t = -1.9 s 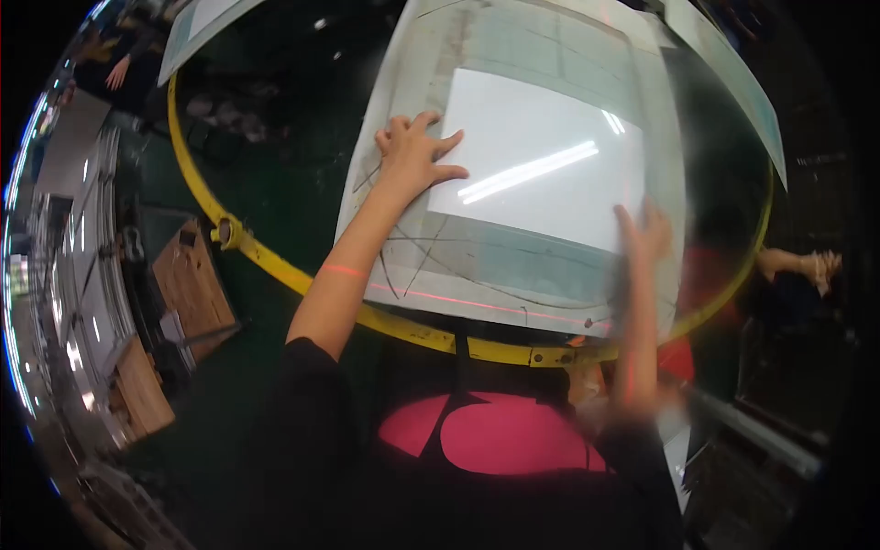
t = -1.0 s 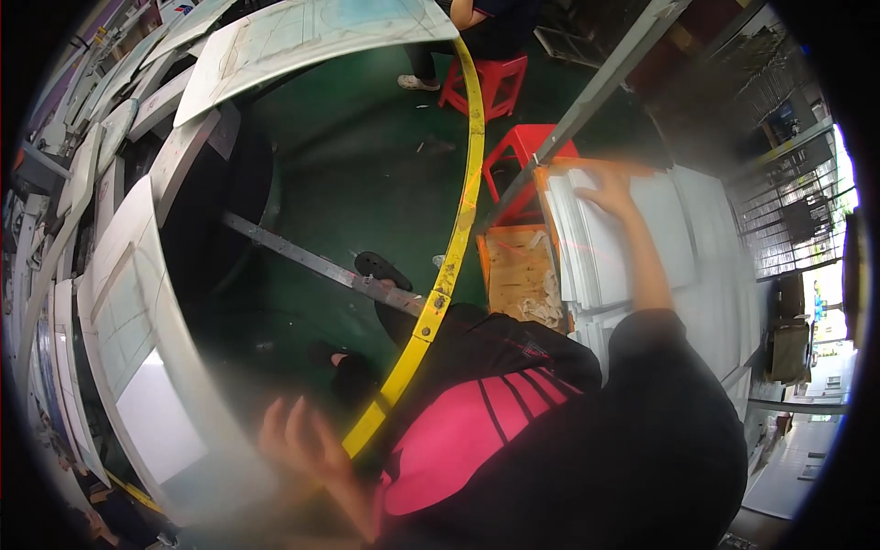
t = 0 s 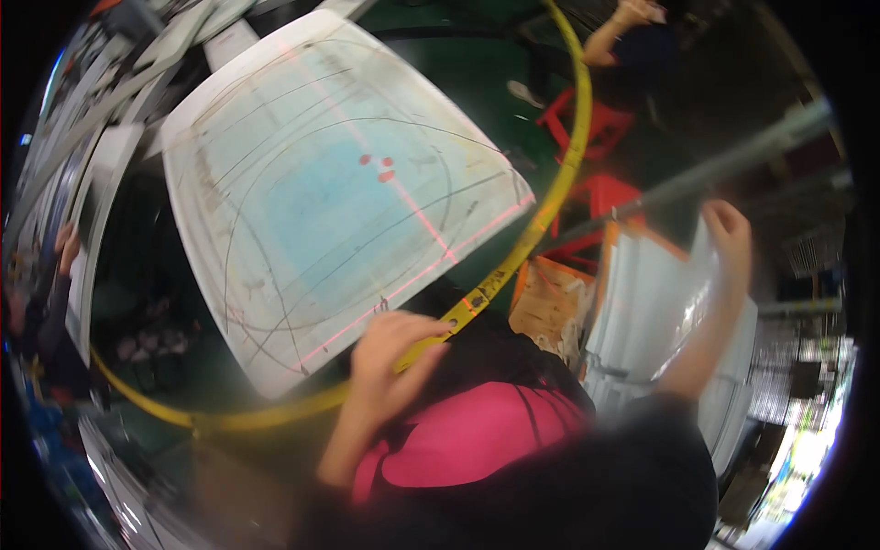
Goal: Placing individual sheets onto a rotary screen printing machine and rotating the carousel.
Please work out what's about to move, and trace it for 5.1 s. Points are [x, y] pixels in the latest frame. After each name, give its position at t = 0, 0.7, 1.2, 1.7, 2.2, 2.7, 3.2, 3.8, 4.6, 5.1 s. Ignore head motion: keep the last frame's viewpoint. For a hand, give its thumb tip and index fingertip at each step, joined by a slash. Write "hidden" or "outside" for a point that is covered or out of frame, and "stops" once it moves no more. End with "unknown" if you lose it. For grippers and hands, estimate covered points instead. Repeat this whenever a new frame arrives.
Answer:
glossy white sheet: [698, 275] [369, 172] [296, 179] [293, 191] [309, 180] [308, 182] [295, 192] [286, 200] [299, 189] [298, 196]
left hand: [435, 348]/[440, 331] [313, 282]/[306, 258] [263, 234]/[228, 225] [278, 263]/[238, 231] unknown
right hand: [703, 207]/[702, 211] [477, 119]/[540, 52] [388, 160]/[420, 132] [386, 164]/[417, 131] [390, 165]/[418, 132] [389, 160]/[418, 127] [392, 159]/[426, 119] unknown

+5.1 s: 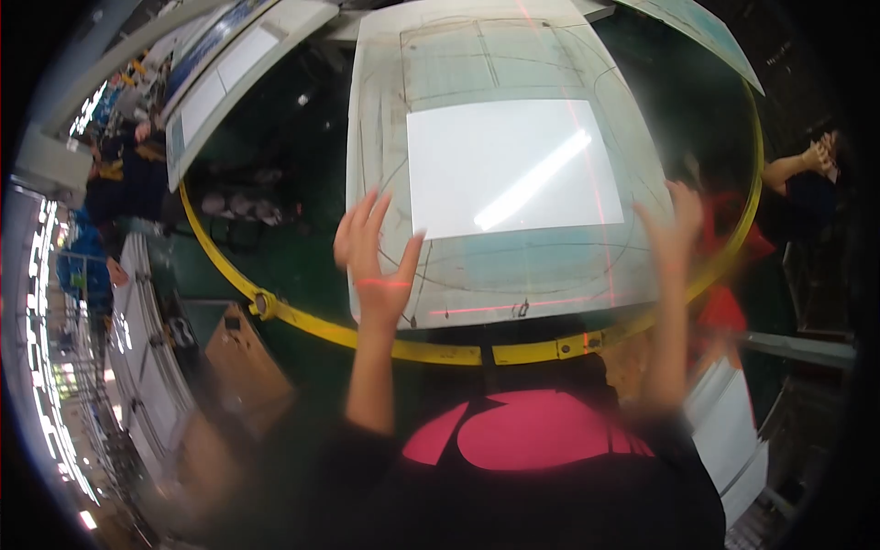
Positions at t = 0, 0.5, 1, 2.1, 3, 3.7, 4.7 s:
glossy white sheet: hidden hidden hidden [780, 445] [686, 228] [550, 165] [542, 159]
left hand: [414, 240]/[385, 199] [394, 327]/[399, 320] [413, 341]/[421, 333] [579, 370]/[601, 354] [584, 261]/[581, 239] [495, 184]/[464, 169] [488, 202]/[479, 169]
right hand: [636, 209]/[668, 184] [721, 346]/[728, 340] [731, 368]/[738, 361] [817, 373]/[815, 362] [732, 233]/[791, 185] [639, 204]/[658, 193] [630, 198]/[657, 186]

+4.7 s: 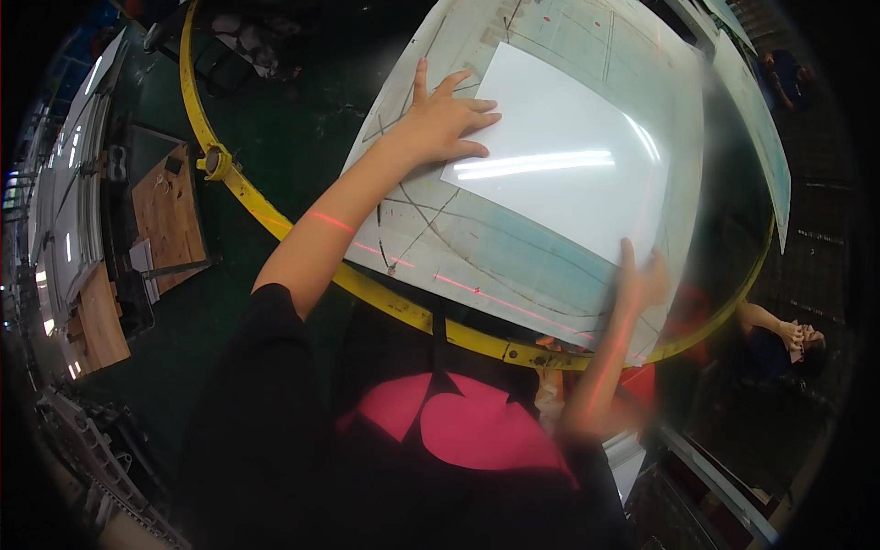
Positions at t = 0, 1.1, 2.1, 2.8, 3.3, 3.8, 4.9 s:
left hand: [484, 155]/[495, 119] [485, 161]/[499, 123] [488, 157]/[499, 119] [493, 158]/[504, 123] [479, 149]/[501, 116] [375, 281]/[379, 267] [418, 269]/[430, 257]
right hand: [623, 243]/[653, 250] [624, 248]/[653, 255] [622, 244]/[653, 253] [625, 241]/[662, 233] [626, 253]/[663, 239] [620, 452]/[636, 450] [634, 454]/[642, 453]

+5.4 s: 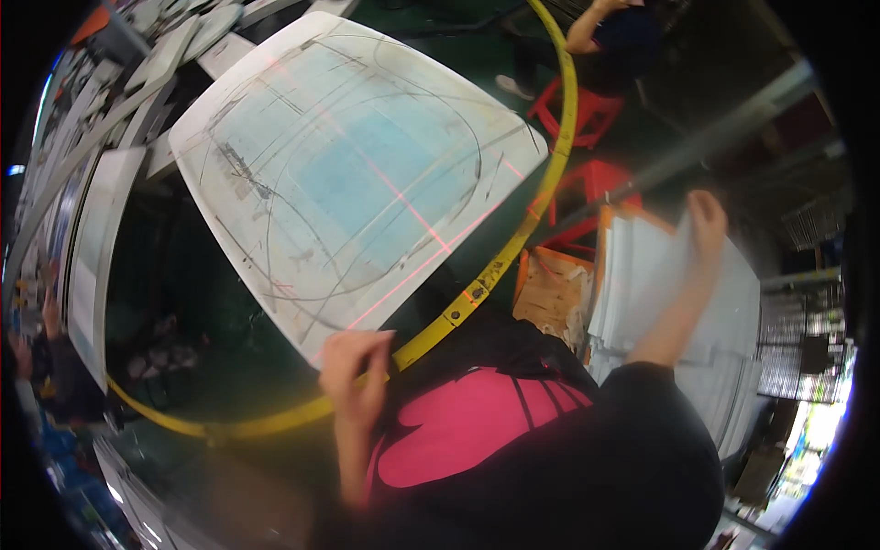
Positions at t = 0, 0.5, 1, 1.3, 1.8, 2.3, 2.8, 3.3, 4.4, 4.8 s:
glossy white sheet: [677, 268] [573, 235] [191, 275] [254, 229] [248, 239] [258, 232] [250, 242] [253, 245] [248, 249] [271, 229]
left hand: [378, 347]/[381, 339] [552, 292]/[540, 235] [307, 260]/[298, 244] [278, 235]/[243, 227] [304, 256]/[270, 228] unknown
right hand: [690, 195]/[690, 200] [584, 131]/[595, 131] [514, 106]/[536, 82] [443, 142]/[453, 133] [423, 157]/[443, 140] [422, 161]/[440, 145] [423, 159]/[442, 143] [422, 157]/[442, 140] stops

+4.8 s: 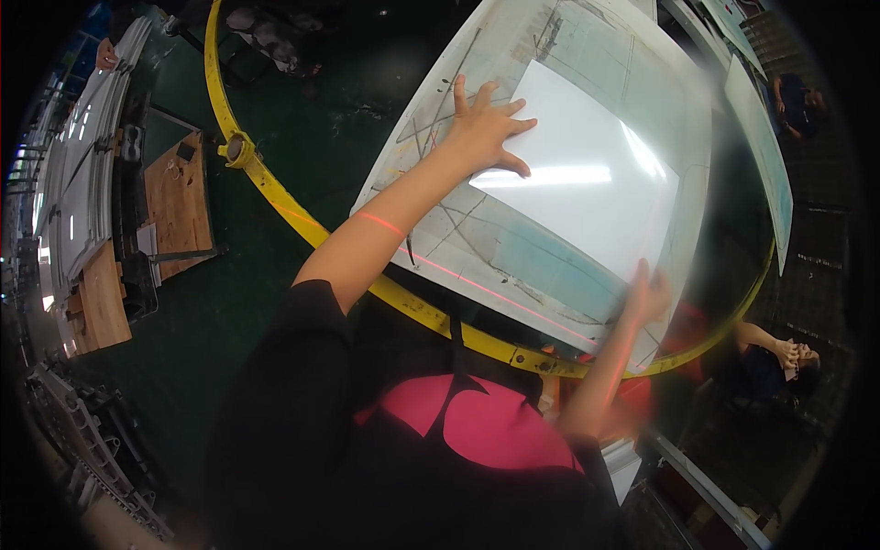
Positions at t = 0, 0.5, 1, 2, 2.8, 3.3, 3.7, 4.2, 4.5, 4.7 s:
glossy white sheet: [584, 168] [592, 168] [630, 178] [799, 143] [799, 143] [799, 143] [799, 143] hidden hidden hidden
glossy white sheet: hidden hidden hidden hidden hidden hidden [590, 508] [671, 533] [686, 475] [722, 383]
right hand: [641, 260]/[654, 268] [637, 260]/[650, 270] [634, 262]/[651, 270] [623, 448]/[638, 454] [625, 456]/[636, 458] [624, 458]/[634, 456] [645, 479]/[646, 478] [686, 509]/[693, 511] [689, 497]/[738, 493] [743, 453]/[778, 479]

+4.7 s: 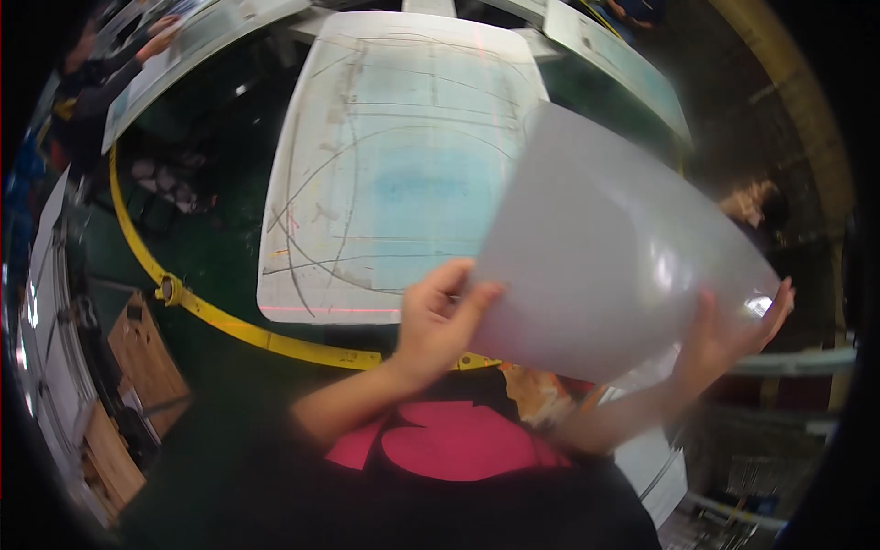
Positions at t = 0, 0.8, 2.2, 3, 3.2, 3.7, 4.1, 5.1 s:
glossy white sheet: [612, 250] [437, 179] [424, 179] [429, 178] [429, 179] [428, 178] [428, 178] [322, 164]
left hand: [498, 289]/[502, 269] [366, 180]/[354, 164] [379, 187]/[370, 165] [381, 188]/[372, 163] [381, 189]/[372, 165] [379, 189]/[371, 165] [379, 189]/[370, 165] [291, 174]/[289, 131]
right hand: [703, 295]/[777, 287] [528, 213]/[545, 209] [526, 206]/[546, 205] [526, 208]/[547, 205] [525, 210]/[546, 207] [524, 208]/[543, 208] [523, 208]/[542, 210] [457, 231]/[477, 193]

